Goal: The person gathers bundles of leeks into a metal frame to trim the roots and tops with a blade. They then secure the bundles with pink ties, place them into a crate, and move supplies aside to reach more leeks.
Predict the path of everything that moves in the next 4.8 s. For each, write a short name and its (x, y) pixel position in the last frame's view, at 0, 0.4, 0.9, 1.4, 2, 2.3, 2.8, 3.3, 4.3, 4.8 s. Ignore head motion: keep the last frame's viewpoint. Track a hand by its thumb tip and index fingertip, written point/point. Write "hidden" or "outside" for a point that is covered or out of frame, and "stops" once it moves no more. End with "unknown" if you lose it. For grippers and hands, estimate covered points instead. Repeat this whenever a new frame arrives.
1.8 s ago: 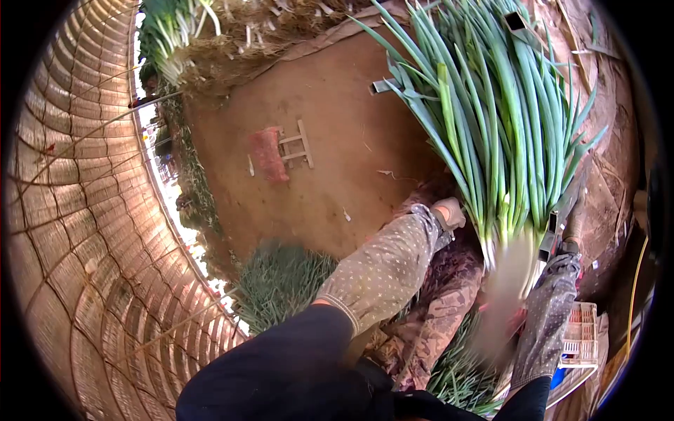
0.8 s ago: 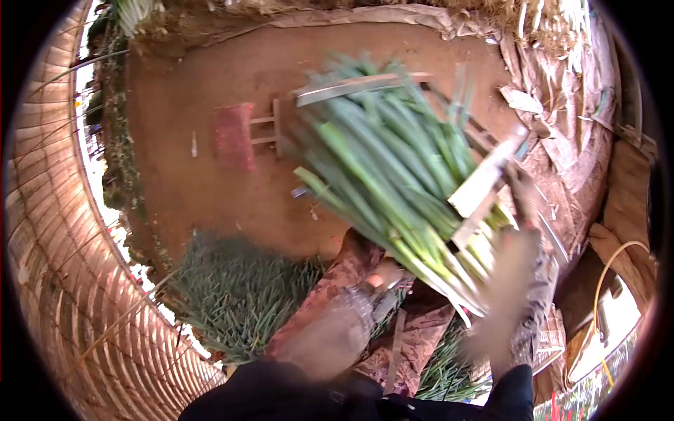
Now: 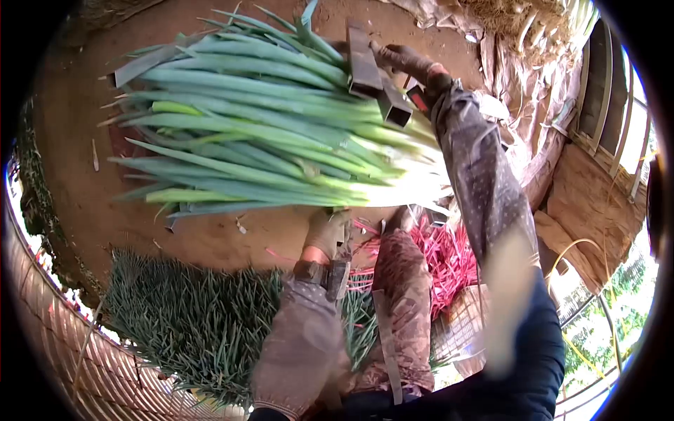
metal frame loaded with leeks: (295, 132) (332, 104) (375, 117) stops
white plastic crate with blue netting and twine: (463, 326) (463, 326) (463, 326) (463, 326) (463, 326) (463, 326) (463, 326) (463, 326) (486, 330) (540, 278)
left hand: (349, 212)/(352, 209) (356, 172)/(355, 185) (382, 165)/(409, 100) (344, 152)/(378, 91) (420, 328)/(416, 321) (443, 350)/(435, 347) (520, 254)/(514, 254) (491, 341)/(492, 331) (499, 303)/(501, 297) (553, 180)/(551, 174)
right hand: (371, 49)/(378, 62) (485, 50)/(484, 32) (413, 182)/(456, 157) (451, 243)/(451, 230) (415, 353)/(405, 353) (388, 361)/(382, 358) (410, 385)/(399, 383) (451, 367)/(447, 367) (473, 364)/(474, 361) (522, 317)/(520, 313)

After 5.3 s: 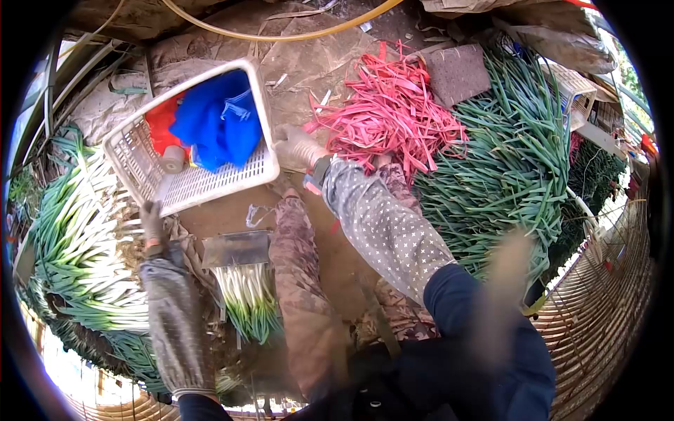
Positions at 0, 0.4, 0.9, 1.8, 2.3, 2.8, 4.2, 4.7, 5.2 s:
white plastic crate with blue netting and twine: (195, 137) (205, 110) stops
small stool with brown fabric seat: (457, 74) (457, 74) (457, 74) (457, 74) (457, 74) (457, 74) (457, 74) (459, 74) (460, 22)
left hand: (158, 200)/(154, 198) (349, 203)/(336, 196) (372, 138)/(361, 138) (494, 155)/(485, 151) (419, 38)/(402, 36) (442, 124)/(426, 117) (477, 73)/(466, 56) (466, 66)/(460, 57) (456, 6)/(454, 4)
right hand: (272, 147)/(275, 137) (357, 167)/(362, 160) (479, 149)/(475, 148) (468, 220)/(461, 220) (474, 281)/(465, 275) (397, 301)/(389, 294) (439, 241)/(432, 237) (423, 206)/(414, 205) (431, 207)/(423, 206)

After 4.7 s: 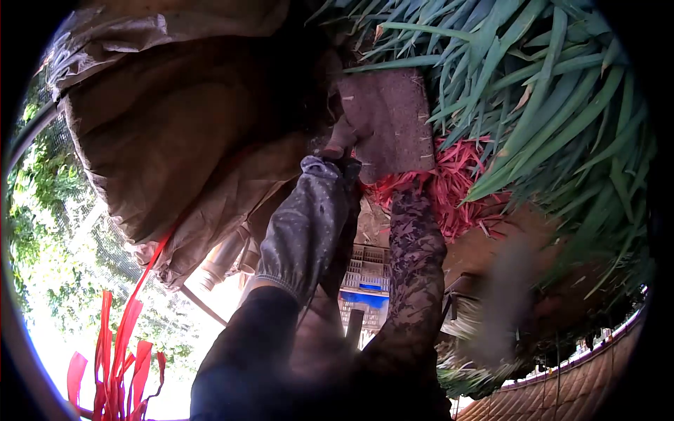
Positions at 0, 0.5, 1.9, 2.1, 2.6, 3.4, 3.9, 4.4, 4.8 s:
small stool with brown fabric seat: (385, 122) (307, 101) hidden hidden hidden hidden hidden hidden hidden
left hand: (370, 126)/(359, 111) (284, 123)/(282, 118) outside/(353, 7) unknown
right hand: (412, 342)/(412, 340) (409, 346)/(409, 344) (462, 332)/(459, 332) (517, 328)/(517, 319) (535, 287)/(518, 273) unknown

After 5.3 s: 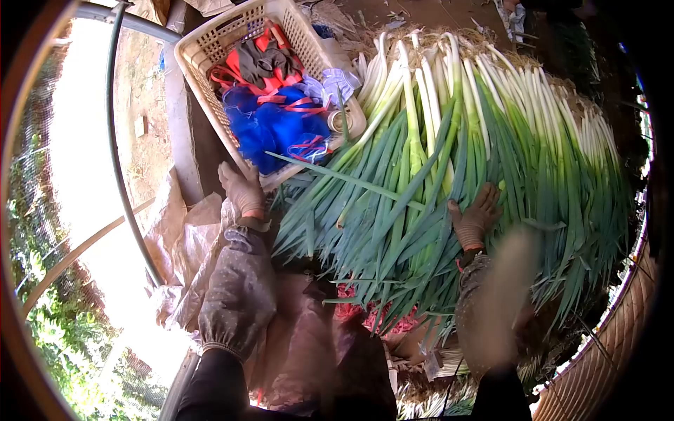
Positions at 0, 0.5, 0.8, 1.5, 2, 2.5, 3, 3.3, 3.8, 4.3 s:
lavender striped cloth: (331, 86) (339, 83) (309, 89) (318, 85) (310, 79) (320, 72) (306, 84) stops
left hand: (251, 166)/(228, 161) (334, 93)/(324, 78) (294, 95)/(292, 93) (340, 120)/(333, 108) (335, 92)/(315, 82) (322, 83)/(322, 77) (244, 139)/(216, 131) (250, 163)/(246, 158) (250, 152)/(240, 151) (209, 151)/(202, 158)

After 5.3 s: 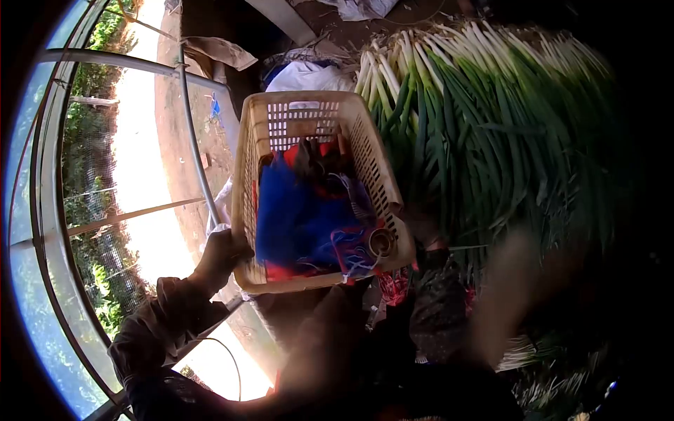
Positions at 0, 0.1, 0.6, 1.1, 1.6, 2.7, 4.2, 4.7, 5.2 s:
beige plastic crate with gloves and blue netting: (319, 192) (323, 204) (330, 259) (331, 279) (310, 259) (303, 89) (329, 128) (345, 117) (288, 104)
left hand: (249, 248)/(250, 250) (253, 263)/(253, 261) (265, 293)/(267, 295) (303, 291)/(303, 290) (254, 327)/(255, 322) (215, 141)/(219, 140) (274, 170)/(270, 168) (276, 183)/(272, 177) (221, 152)/(220, 149)
right hand: (394, 203)/(401, 187) (399, 230)/(400, 213) (405, 280)/(410, 264) (432, 324)/(435, 309) (379, 302)/(380, 285) (367, 101)/(368, 102) (402, 125)/(399, 121) (404, 140)/(400, 134) (325, 99)/(326, 100)

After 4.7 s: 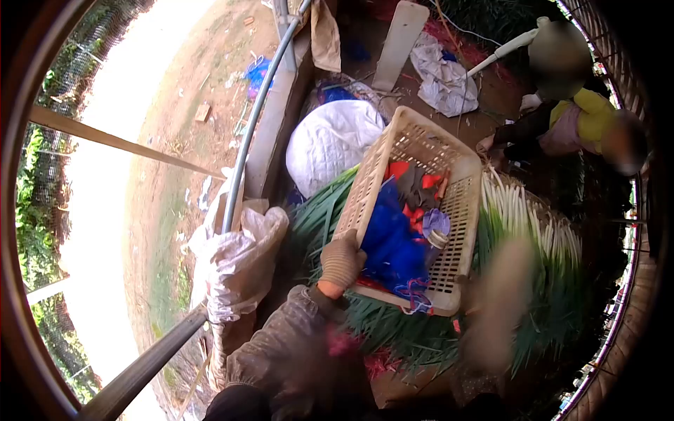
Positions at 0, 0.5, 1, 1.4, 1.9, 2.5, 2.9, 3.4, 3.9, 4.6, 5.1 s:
beige plastic crate with gloves and blue netting: (411, 210) (373, 160) (346, 147) (336, 152) stops
left hand: (359, 252)/(354, 242) (309, 170)/(309, 165) (302, 172)/(296, 169) (314, 228)/(303, 219) (324, 324)/(318, 321) (302, 357)/(297, 353) (342, 364)/(338, 356) (322, 369)/(319, 366) (327, 367)/(327, 362) (333, 365)/(330, 360) (335, 365)/(332, 363)
right hand: (463, 276)/(458, 266) (434, 207)/(430, 204) (382, 244)/(383, 235) (359, 317)/(358, 316) (371, 347)/(368, 348) (369, 379)/(366, 380) (381, 413)/(381, 414) (376, 410)/(374, 409) (375, 403)/(376, 402) (383, 403)/(381, 404) (385, 399)/(386, 397)

